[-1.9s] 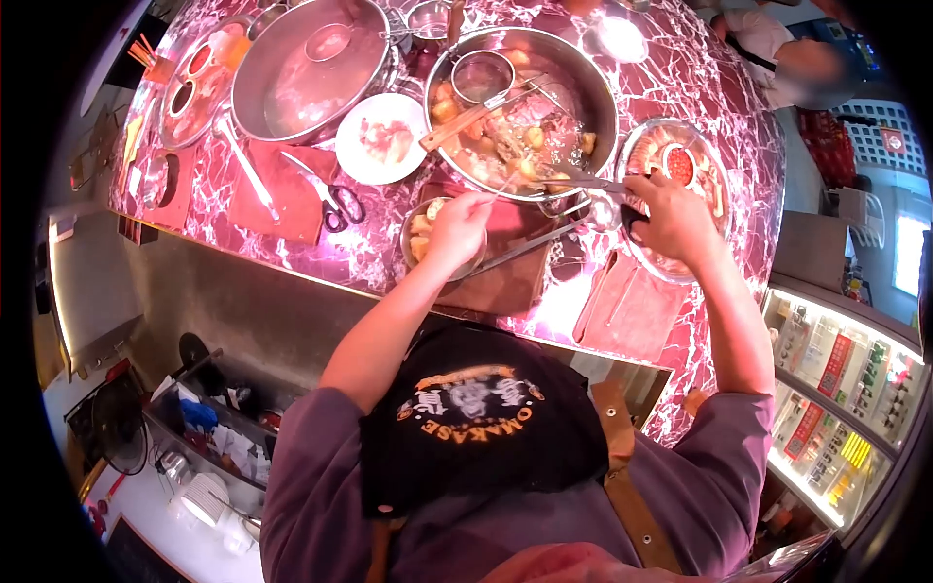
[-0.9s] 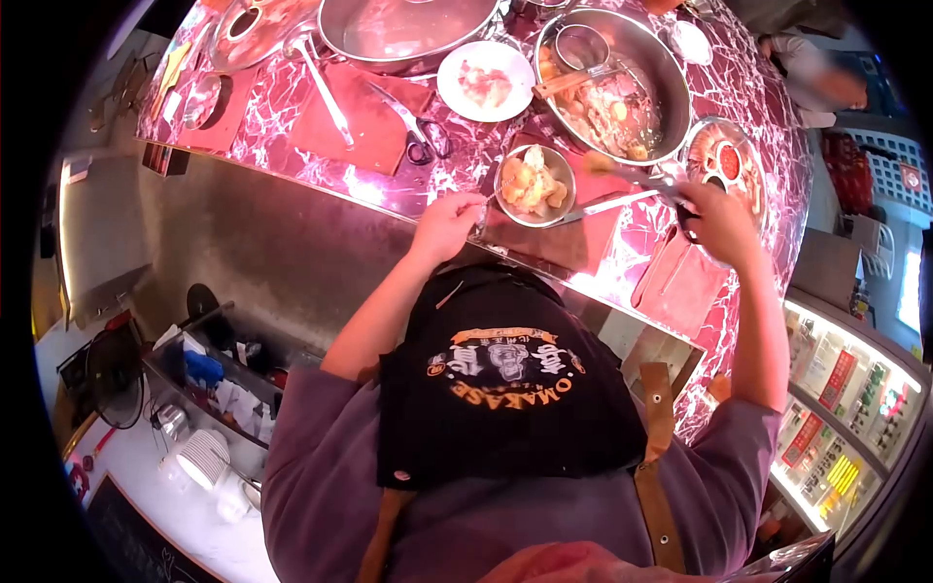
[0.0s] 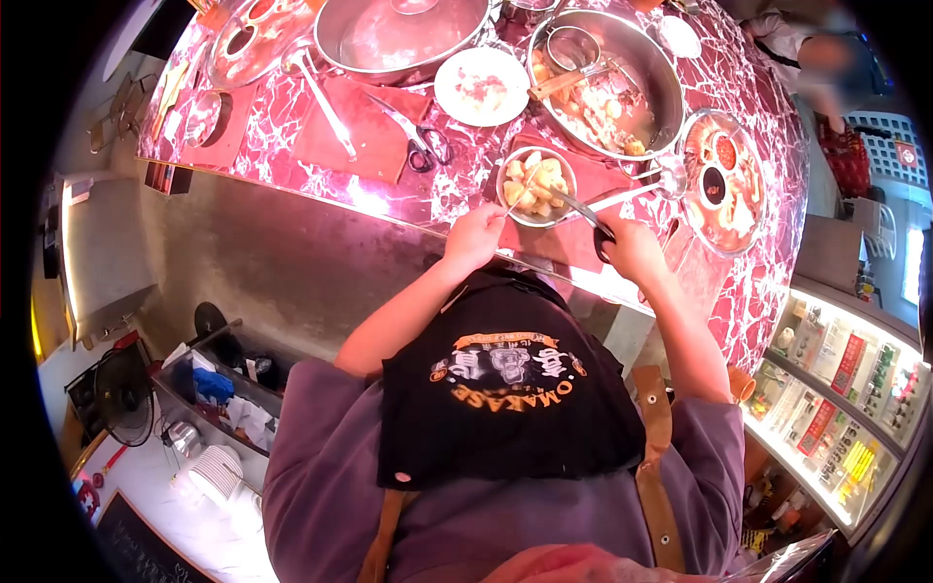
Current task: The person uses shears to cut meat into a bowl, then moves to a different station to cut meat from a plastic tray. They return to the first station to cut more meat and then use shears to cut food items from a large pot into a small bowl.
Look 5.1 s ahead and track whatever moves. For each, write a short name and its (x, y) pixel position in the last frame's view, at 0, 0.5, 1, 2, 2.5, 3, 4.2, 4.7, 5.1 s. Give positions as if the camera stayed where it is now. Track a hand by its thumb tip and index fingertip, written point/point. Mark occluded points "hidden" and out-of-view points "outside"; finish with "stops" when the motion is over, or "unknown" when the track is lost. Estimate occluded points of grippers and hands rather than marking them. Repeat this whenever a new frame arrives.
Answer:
black-handled kitchen shears: (589, 216) (629, 202) (602, 111) (639, 110) (609, 97) (648, 132) (625, 120) (644, 133) (655, 175)
thin metal skewer: (515, 206) (529, 142) (542, 84) hidden hidden hidden hidden (561, 116) (546, 147)
wooden-handled skimmer: (577, 77) (577, 77) (581, 75) (574, 57) stops
pale cooked meat piece: hidden hidden hidden hidden hidden hidden (584, 104) (600, 106) (603, 143)
left hand: (502, 219)/(504, 215) (470, 217)/(470, 214) (537, 98)/(520, 87) (525, 61)/(521, 53) (529, 64)/(525, 56) (525, 71)/(522, 61) (521, 141)/(522, 135) (546, 131)/(549, 123) (506, 174)/(513, 161)
right hand: (610, 243)/(603, 221) (655, 239)/(649, 201) (625, 131)/(618, 113) (665, 123)/(655, 116) (623, 114)/(616, 91) (674, 154)/(658, 126) (655, 145)/(640, 119) (668, 163)/(660, 134) (678, 217)/(673, 181)

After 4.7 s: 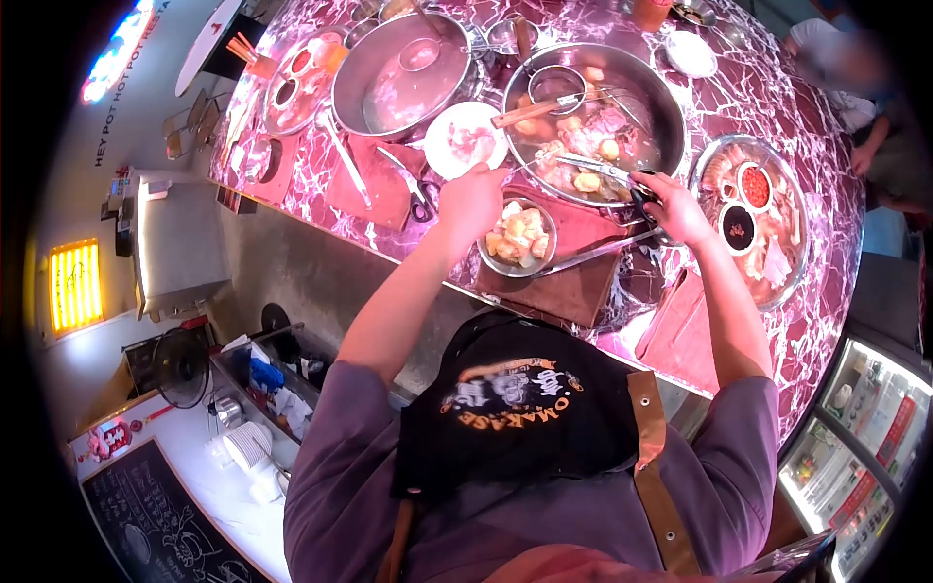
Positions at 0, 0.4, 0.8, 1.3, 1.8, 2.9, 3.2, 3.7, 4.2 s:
black-handled kitchen shears: (620, 176) (616, 226) (571, 282) (554, 305) (561, 276) (558, 273) (566, 282) (576, 267) (617, 143)
thin metal skewer: (513, 171) (478, 209) (455, 250) (480, 247) (488, 247) (463, 268) (475, 258) hidden hidden
pale cooked meat piece: (550, 156) (525, 201) (488, 241) hidden hidden hidden hidden hidden hidden
left hand: (495, 188)/(503, 179) (441, 237)/(450, 224) (423, 265)/(432, 257) (460, 262)/(466, 251) (470, 260)/(477, 251) (438, 276)/(445, 268) (455, 264)/(463, 254) (437, 222)/(439, 210) (535, 29)/(519, 25)
right hand: (651, 208)/(637, 175) (646, 272)/(635, 232) (587, 319)/(585, 287) (567, 351)/(579, 313) (581, 311)/(574, 281) (571, 307)/(574, 275) (591, 320)/(585, 286) (603, 306)/(599, 266) (639, 179)/(637, 148)

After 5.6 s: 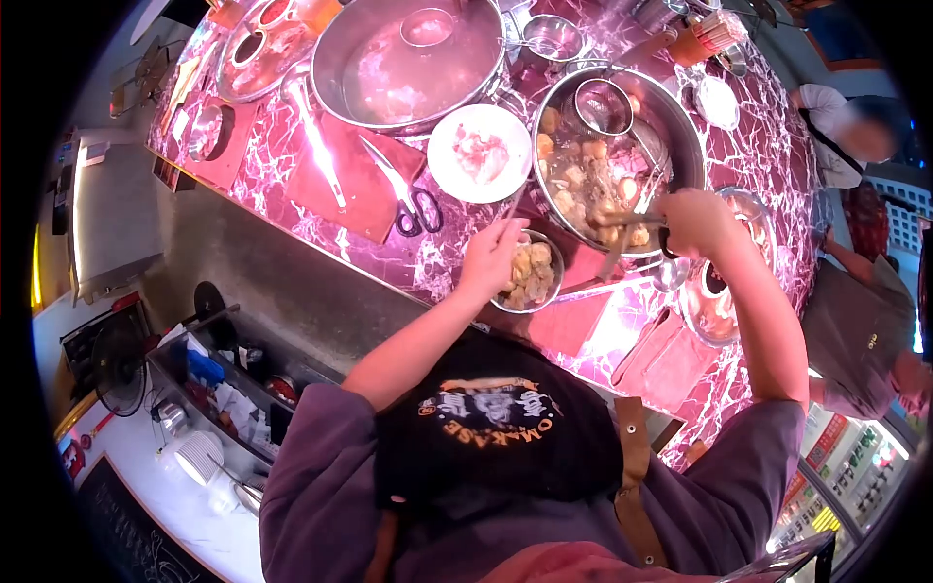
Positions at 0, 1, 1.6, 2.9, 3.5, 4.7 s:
black-handled kitchen shears: (641, 219) (614, 169) (665, 204) (657, 304) (572, 348) (545, 323)
thin metal skewer: (515, 201) (445, 224) (469, 218) (545, 227) (500, 292) hidden
left hand: (514, 223)/(523, 226) (444, 243)/(455, 244) (454, 241)/(456, 232) (519, 243)/(528, 235) (485, 302)/(493, 292) (469, 291)/(469, 277)
right hand: (685, 237)/(678, 229) (634, 201)/(626, 166) (684, 227)/(677, 199) (671, 351)/(679, 318) (575, 385)/(588, 356) (539, 360)/(563, 334)

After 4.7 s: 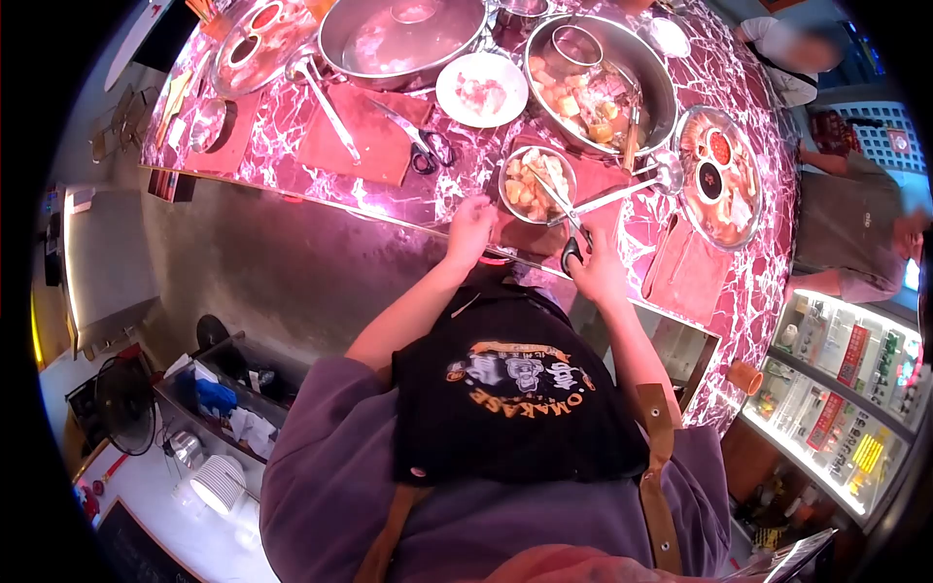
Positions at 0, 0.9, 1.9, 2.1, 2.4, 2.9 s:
black-handled kitchen shears: (571, 217) (592, 153) (580, 127) stops
thin metal skewer: hidden (506, 76) (533, 37) (530, 37) (536, 34) (546, 31)
small metal bowl of food: (536, 184) (554, 106) (562, 84) (561, 85) (563, 80) (571, 78)
left hand: (492, 210)/(488, 200) (537, 134)/(524, 90) (543, 94)/(537, 61) (544, 91)/(538, 59) (546, 86)/(538, 51) (550, 85)/(554, 50)
right hand: (574, 255)/(590, 226) (592, 182)/(598, 164) (577, 142)/(579, 140) stops

